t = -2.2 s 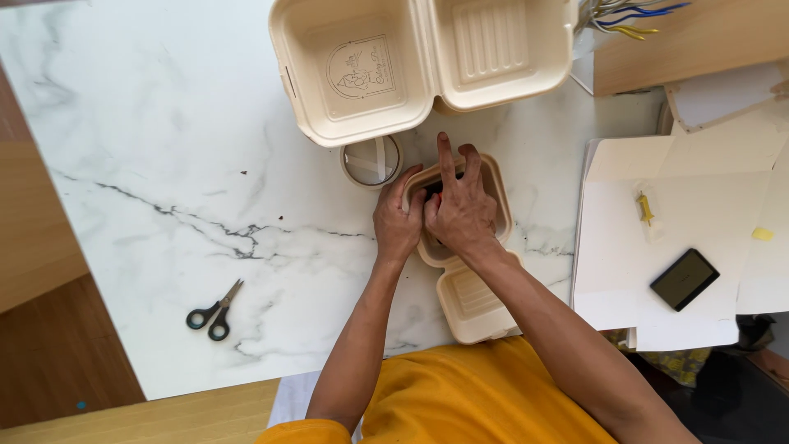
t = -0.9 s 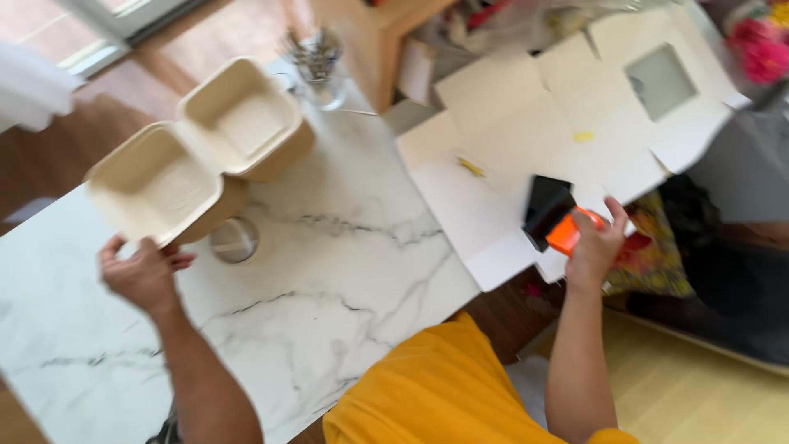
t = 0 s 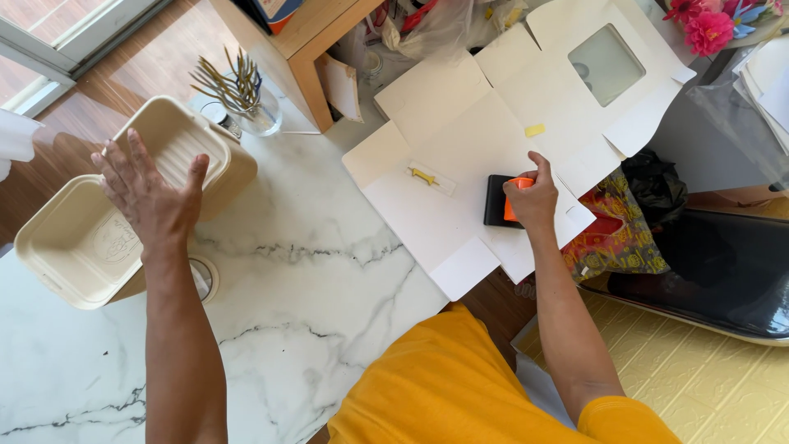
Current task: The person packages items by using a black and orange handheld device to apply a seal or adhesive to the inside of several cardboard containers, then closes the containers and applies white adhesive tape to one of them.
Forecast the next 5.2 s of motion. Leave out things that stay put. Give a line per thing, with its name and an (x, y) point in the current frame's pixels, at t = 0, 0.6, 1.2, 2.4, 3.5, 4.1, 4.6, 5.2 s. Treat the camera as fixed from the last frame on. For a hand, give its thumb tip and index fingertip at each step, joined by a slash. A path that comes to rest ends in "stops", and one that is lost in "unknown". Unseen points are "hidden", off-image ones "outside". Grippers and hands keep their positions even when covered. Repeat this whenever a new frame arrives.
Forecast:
beige clamshell container: (121, 210) (117, 221) (118, 213) (116, 194) (284, 237) (288, 280) (250, 268) (180, 341)
stack of beige clamshell containers: (142, 234) (142, 234) (142, 234) (142, 234) (287, 246) (289, 286) (253, 276) (183, 348)
roll of white tape: (200, 279) (200, 279) (200, 279) (200, 279) (200, 279) (237, 334) (264, 369) (212, 388)
left hand: (205, 160)/(126, 132) (219, 148)/(134, 119) (218, 145)/(136, 113) (153, 308)/(93, 324) (179, 292)/(170, 255) (202, 343)/(188, 330) (234, 385)/(225, 383) (185, 425)/(168, 429)
right hand: (508, 185)/(531, 155) (484, 224)/(513, 177) (484, 230)/(514, 179) unknown

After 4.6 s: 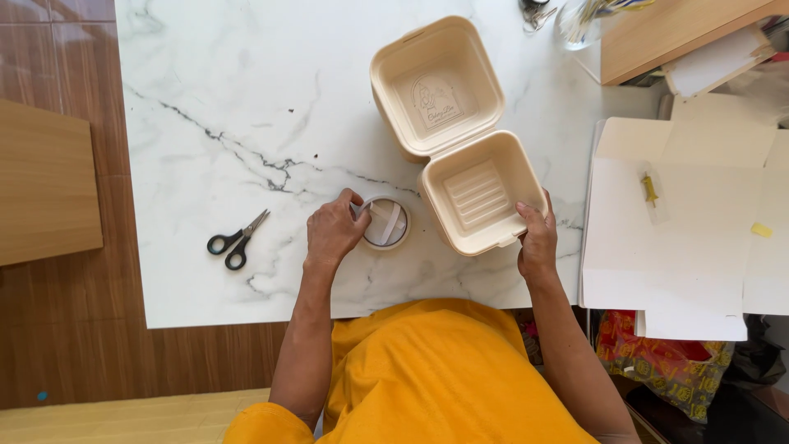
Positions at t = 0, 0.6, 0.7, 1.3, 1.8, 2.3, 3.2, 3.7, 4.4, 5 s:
beige clamshell container: (461, 142) (468, 158) stops
roll of white tape: (383, 223) (381, 206) (390, 213) (423, 229) (438, 229) (445, 221) (448, 251) (477, 243) (492, 237) (613, 211)
strip of white tape: hidden hidden hidden hidden hidden hidden hidden (421, 278) (491, 283) (565, 281)
left hand: (365, 215)/(357, 207) (359, 217)/(347, 209) (366, 225)/(353, 214) (412, 259)/(396, 218) (418, 272)/(404, 244) (424, 261)/(409, 252) (411, 239)/(402, 237) (372, 243)/(361, 232) (472, 270)/(469, 262) (524, 245)/(518, 246)
right hand: (521, 208)/(525, 185) (492, 253)/(497, 231) (463, 256)/(470, 220) (421, 277)/(422, 253) (425, 284)/(428, 258) (435, 272)/(433, 252) (445, 283)/(446, 249) (455, 271)/(448, 251) (481, 262)/(486, 254) (605, 216)/(618, 196)

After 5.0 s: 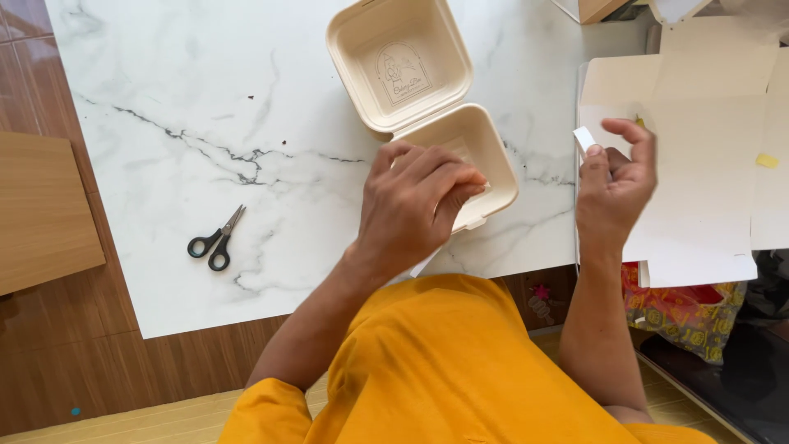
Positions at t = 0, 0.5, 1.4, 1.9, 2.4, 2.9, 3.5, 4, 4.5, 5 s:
beige clamshell container: (425, 116) (431, 116) (429, 113) (428, 114) (428, 115) (430, 115) (427, 114) (436, 108) (231, 74) (200, 97)
roll of white tape: (588, 148) (524, 179) (521, 178) (520, 178) (522, 178) (523, 177) (516, 173) (522, 196) (540, 178) (543, 175)
strip of white tape: (485, 186) (475, 181) (465, 177) (461, 170) (461, 170) (461, 170) (461, 170) (461, 170) (221, 100) (229, 152)
left hand: (479, 182)/(473, 183) (460, 184)/(462, 188) (442, 165)/(436, 152) (442, 175)/(439, 151) (470, 212)/(453, 159) (470, 228)/(434, 150) (471, 222)/(460, 222) (471, 206)/(471, 198) (185, 155)/(195, 146) (250, 197)/(243, 166)
right hand: (576, 150)/(586, 127) (506, 165)/(512, 157) (502, 163)/(508, 157) (504, 163)/(508, 156) (506, 163)/(510, 156) (506, 164)/(510, 156) (519, 178)/(510, 160) (484, 208)/(527, 155) (525, 194)/(559, 161) (537, 203)/(534, 181)

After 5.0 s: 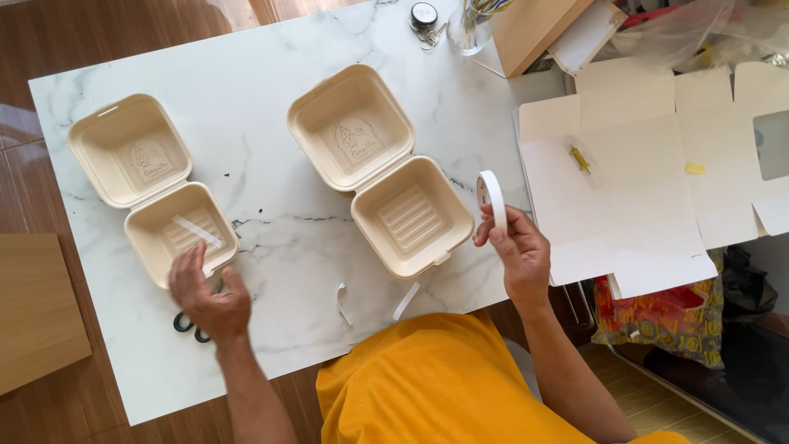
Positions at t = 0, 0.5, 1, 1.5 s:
roll of white tape: (492, 203) (453, 229) (451, 246) (446, 254)
left hand: (223, 273)/(211, 244) (431, 258)/(425, 234) (368, 247)/(363, 243) (414, 277)/(414, 246)
right hand: (492, 230)/(486, 209) (435, 272)/(440, 243) (424, 276)/(424, 244) (417, 279)/(421, 270)

